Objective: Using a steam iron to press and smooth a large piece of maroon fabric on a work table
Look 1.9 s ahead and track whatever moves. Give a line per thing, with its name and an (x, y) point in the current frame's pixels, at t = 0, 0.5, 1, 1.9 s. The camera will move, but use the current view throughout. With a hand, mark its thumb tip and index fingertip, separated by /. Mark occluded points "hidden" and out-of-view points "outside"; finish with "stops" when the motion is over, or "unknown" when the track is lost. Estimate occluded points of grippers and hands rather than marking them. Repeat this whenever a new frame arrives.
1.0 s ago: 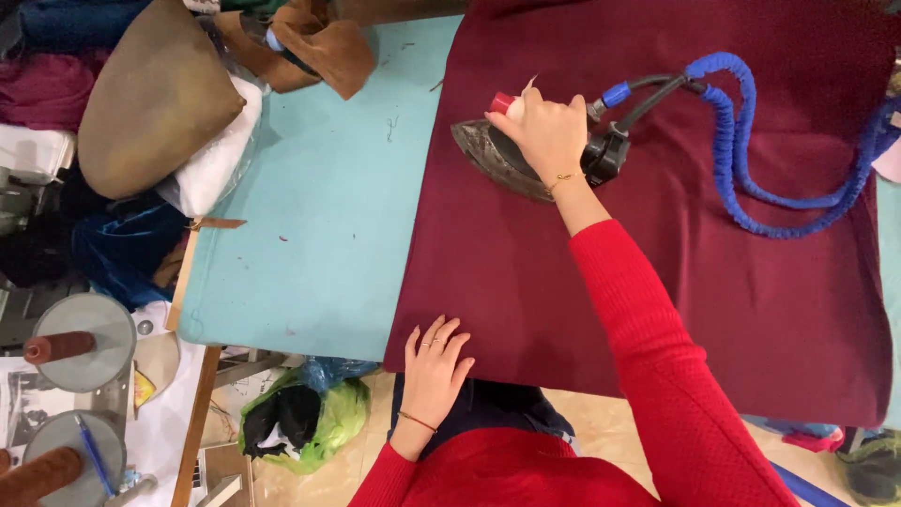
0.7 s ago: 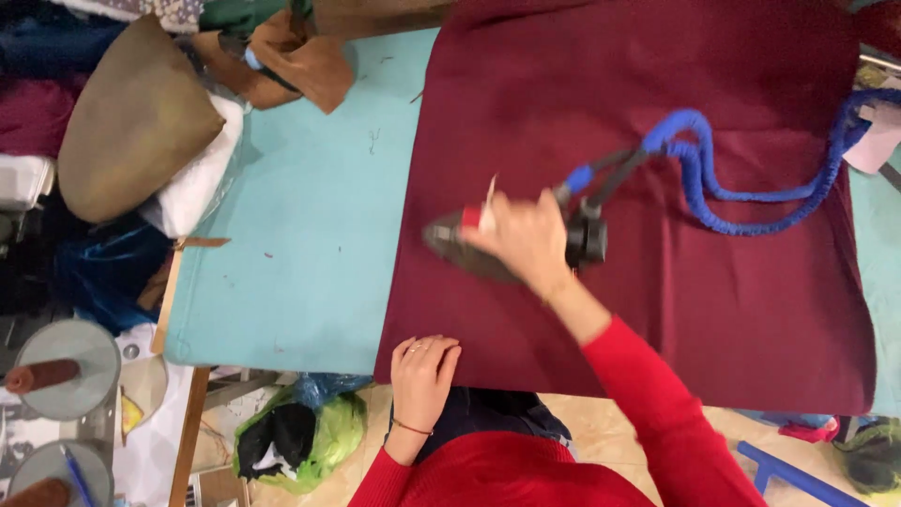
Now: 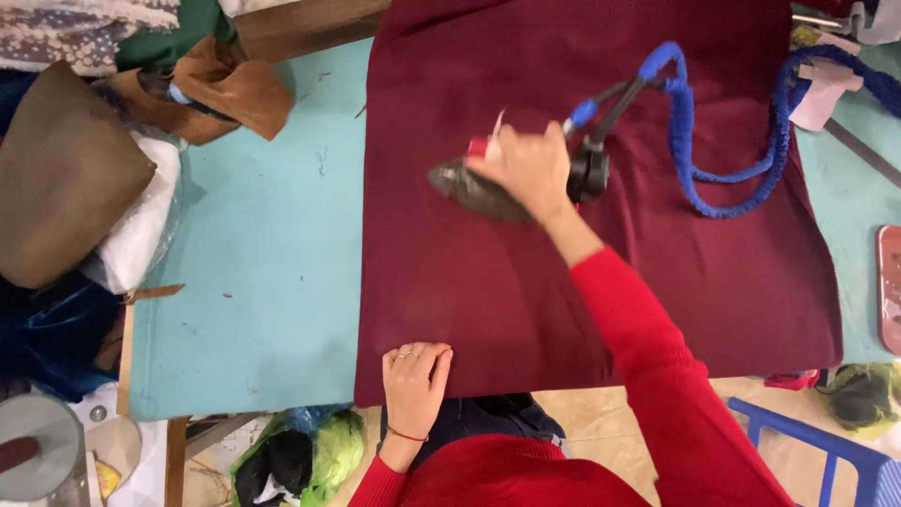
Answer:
steam iron with blue hose: (515, 180) (510, 193) (559, 329) outside
left hand: (446, 350)/(447, 353) (436, 349)/(437, 350) (408, 334)/(371, 308) (408, 321)/(364, 311)
right hand: (462, 164)/(507, 150) (456, 183)/(502, 166) (538, 319)/(542, 314) outside

